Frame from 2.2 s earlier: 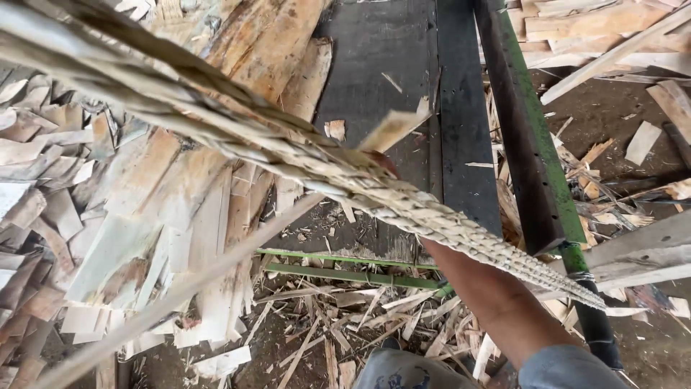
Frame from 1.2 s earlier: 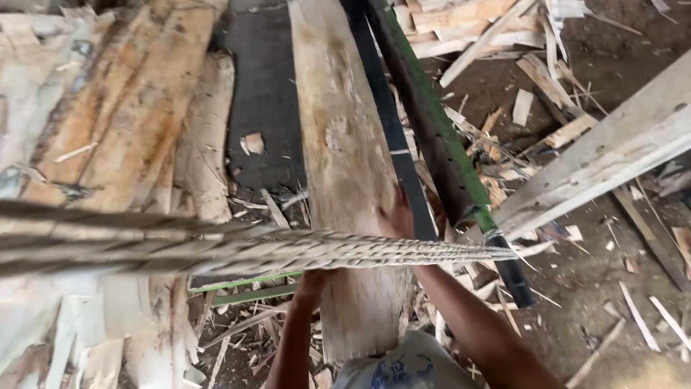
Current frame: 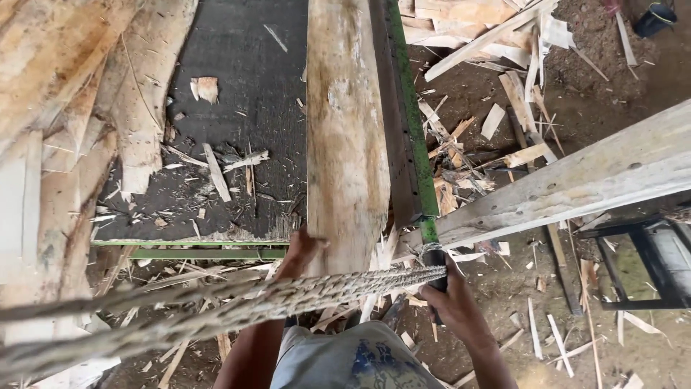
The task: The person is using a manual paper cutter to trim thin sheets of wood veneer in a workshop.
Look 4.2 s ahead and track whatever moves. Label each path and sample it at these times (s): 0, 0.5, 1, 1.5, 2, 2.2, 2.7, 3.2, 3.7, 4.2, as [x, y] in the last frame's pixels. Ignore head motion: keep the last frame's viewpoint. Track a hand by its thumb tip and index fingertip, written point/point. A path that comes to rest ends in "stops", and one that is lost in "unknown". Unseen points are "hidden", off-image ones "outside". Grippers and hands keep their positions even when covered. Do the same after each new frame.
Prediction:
pale veneer sheet: [345, 124] [346, 128] [344, 130] [341, 143] [336, 150] [334, 153] [340, 131] [344, 130] [346, 122] [346, 122]
green cutter blade arm with handle: [408, 124] [409, 130] [408, 136] [425, 153] [408, 153] [391, 156] [409, 140] [403, 139] [408, 137] [394, 135]
braided rope: [238, 308] [325, 331] [334, 331] [281, 322] [360, 321] [305, 337] [294, 332] [250, 334] [257, 291] [360, 297]
left hand: [327, 243]/[306, 226] [333, 229]/[311, 213] [329, 222]/[311, 212] [326, 220]/[316, 207] [325, 221]/[315, 207] [323, 229]/[303, 211] [324, 221]/[305, 204] [347, 224]/[336, 208] [451, 258]/[453, 247] [429, 276]/[427, 268]
right hand: [420, 284]/[433, 253] [421, 293]/[435, 261] [422, 290]/[430, 259] [417, 285]/[431, 255] [409, 286]/[418, 266] [397, 297]/[409, 275] [410, 290]/[421, 272] [407, 293]/[419, 270] [411, 277]/[425, 262] [406, 298]/[415, 280]

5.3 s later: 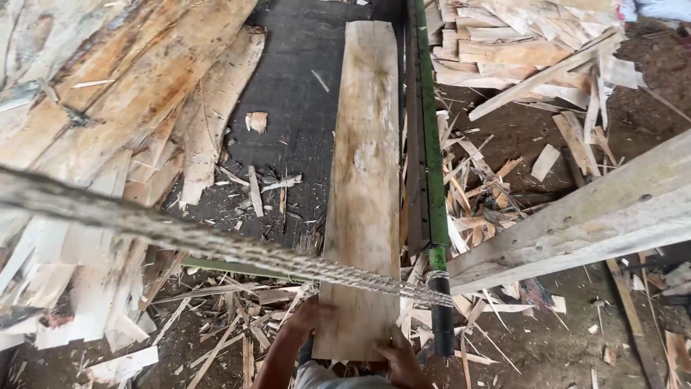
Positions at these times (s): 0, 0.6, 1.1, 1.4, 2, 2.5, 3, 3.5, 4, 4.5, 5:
pale veneer sheet: [364, 184] [301, 167] [98, 218] outside outside stops
wide orange veneer sheet with dark edge: [103, 65] [103, 65] [103, 65] [103, 65] [103, 65] [103, 65] [73, 86] [28, 107] [61, 127] outside outside
left hand: [335, 297]/[331, 291] [295, 268]/[294, 251] [142, 304]/[139, 290] outside outside [35, 254]/[41, 249] [53, 202]/[74, 205] [20, 220]/[35, 223] [57, 248]/[85, 253] outside outside/[14, 277]
right hand: [384, 333]/[385, 318] [337, 340]/[344, 315] [252, 308]/[253, 288] [142, 305]/[146, 289] [36, 359]/[34, 349] [135, 322]/[141, 315] [163, 310]/[171, 303] [148, 272]/[160, 266] [174, 252]/[199, 245] [169, 250]/[195, 240] [149, 256]/[173, 240]

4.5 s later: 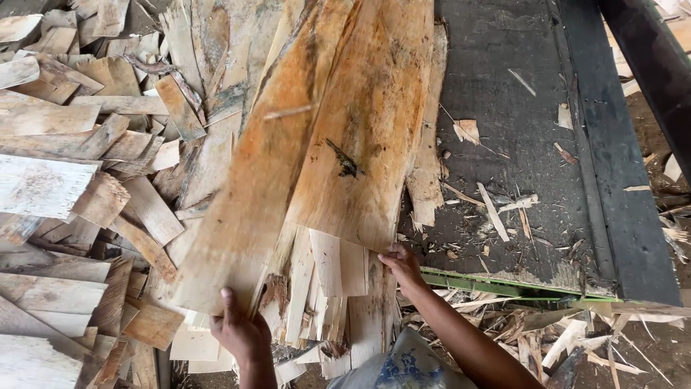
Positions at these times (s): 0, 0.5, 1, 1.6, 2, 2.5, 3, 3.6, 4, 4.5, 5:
wide orange veneer sheet with dark edge: [270, 151] [283, 152] [343, 132] [329, 146] [334, 165] [376, 168] [485, 215] [549, 225] [618, 196] [599, 216] [597, 207]
left hand: [225, 291]/[233, 295] [262, 303]/[270, 294] [353, 315]/[349, 287] [347, 285]/[337, 269] [355, 277]/[343, 265] [367, 278]/[368, 273] [439, 297]/[434, 286] [456, 305]/[456, 300] [493, 295]/[484, 289] [479, 298]/[483, 299] [497, 295]/[487, 296]
right hand: [380, 257]/[392, 245] [372, 265]/[385, 247] [351, 264]/[356, 238] [347, 279]/[357, 249] [393, 280]/[390, 262] [437, 283]/[454, 276] [510, 303]/[528, 275] [522, 325]/[537, 314] [574, 321]/[573, 302] [575, 329]/[564, 321] [570, 323]/[553, 321]

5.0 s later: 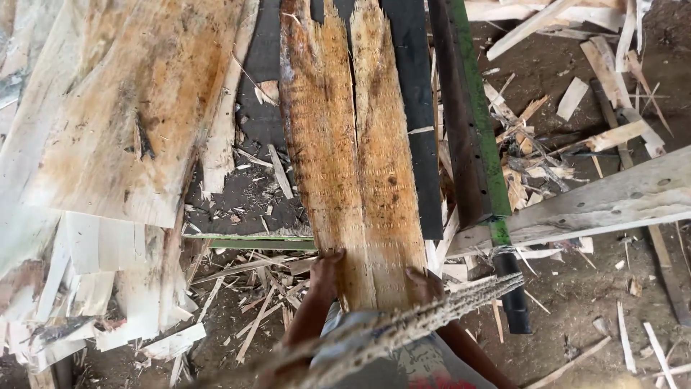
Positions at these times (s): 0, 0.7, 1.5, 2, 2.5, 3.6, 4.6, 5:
wide orange veneer sheet with dark edge: [356, 162] [345, 150] [321, 126] [310, 124] [356, 85] stops
narrow orange veneer strip: hidden hidden [406, 161] [362, 134] [360, 133] [334, 173] [325, 164] [299, 144]
braided rope: [389, 330] [389, 330] [389, 330] [389, 330] [389, 330] [454, 331] [443, 340] [444, 340]
left hand: [342, 249]/[340, 251] [325, 218]/[307, 196] [348, 184]/[345, 165] [329, 207]/[300, 191] [311, 228]/[303, 207] [250, 219]/[244, 211] [312, 170]/[313, 171] [292, 147]/[281, 141]
right hand: [413, 269]/[406, 269] [390, 255]/[390, 254] [415, 257]/[418, 269] [388, 244]/[393, 243] [383, 220]/[381, 213] [505, 250]/[477, 242] [488, 286]/[496, 255] [487, 280]/[500, 250]

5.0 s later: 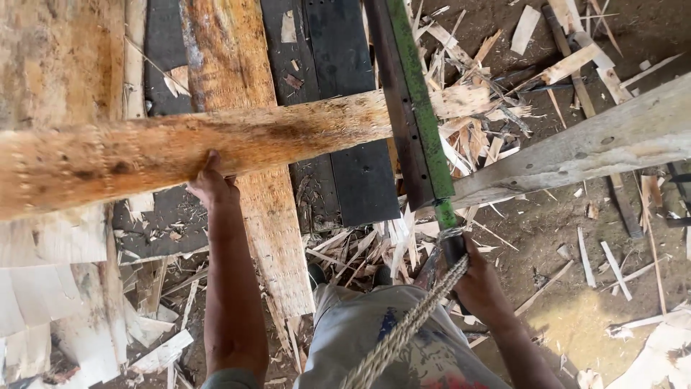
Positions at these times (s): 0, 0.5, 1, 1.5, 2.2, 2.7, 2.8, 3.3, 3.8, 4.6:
green cutter blade arm with handle: [412, 113] [421, 100] [408, 104] [399, 96] [411, 100] [426, 95] [426, 93] [413, 98] [403, 108] [414, 105]
narrow orange veneer strip: [221, 146] [229, 133] [199, 148] [258, 137] [253, 153] [339, 109] [354, 110] [358, 93] [355, 103] [349, 98]
braided rope: [408, 324] [454, 315] [387, 305] [393, 313] [377, 333] [370, 327] [374, 325] [376, 323] [391, 309] [387, 309]
left hand: [213, 151]/[200, 146] [229, 136]/[217, 136] [222, 142]/[217, 143] [284, 144]/[283, 136] [239, 248]/[226, 246] [337, 205]/[333, 201] [353, 203]/[349, 201] [355, 179]/[341, 166] [355, 175]/[347, 164] [345, 176]/[335, 160]
right hand: [439, 270]/[450, 236] [461, 260]/[463, 235] [437, 263]/[438, 246] [427, 261]/[438, 249] [435, 261]/[445, 256] [448, 266]/[448, 253] [447, 266]/[450, 250] [442, 265]/[449, 239] [428, 257]/[432, 245] [426, 265]/[435, 251]

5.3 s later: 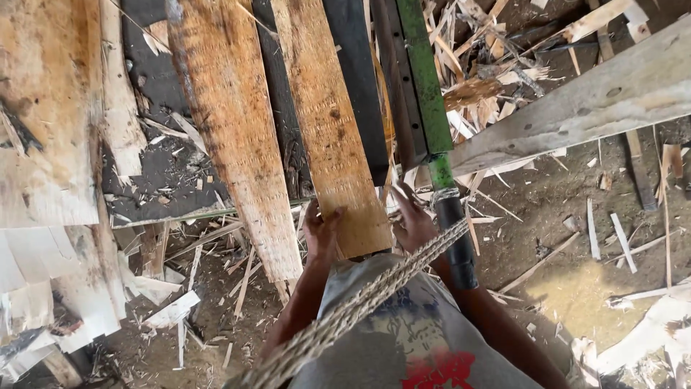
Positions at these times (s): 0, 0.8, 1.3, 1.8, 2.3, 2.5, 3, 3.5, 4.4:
green cutter blade arm with handle: [419, 86] [419, 86] [419, 86] [399, 69] [361, 69] [352, 69] [356, 75] [360, 73] [374, 83]
narrow orange veneer strip: [329, 124] [310, 100] [297, 66] [337, 84] [342, 62] [344, 59] [342, 75] [338, 72] [274, 94]
braided rope: [362, 303] [362, 303] [362, 303] [279, 338] [336, 313] [335, 299] [389, 284] [364, 284] [342, 304]
left hand: [339, 208]/[326, 194] [335, 184]/[297, 168] [333, 191]/[319, 171] [337, 193]/[329, 169] [347, 167]/[326, 140] [349, 156]/[330, 128] [347, 153]/[328, 128] [345, 153]/[329, 127] [304, 185]/[290, 168]
right hand: [398, 218]/[400, 193] [426, 266]/[425, 254] [429, 266]/[428, 246] [459, 242]/[442, 219] [422, 261]/[439, 213] [421, 254]/[435, 204] [422, 235]/[428, 209] [410, 244]/[423, 220] [423, 255]/[438, 221]

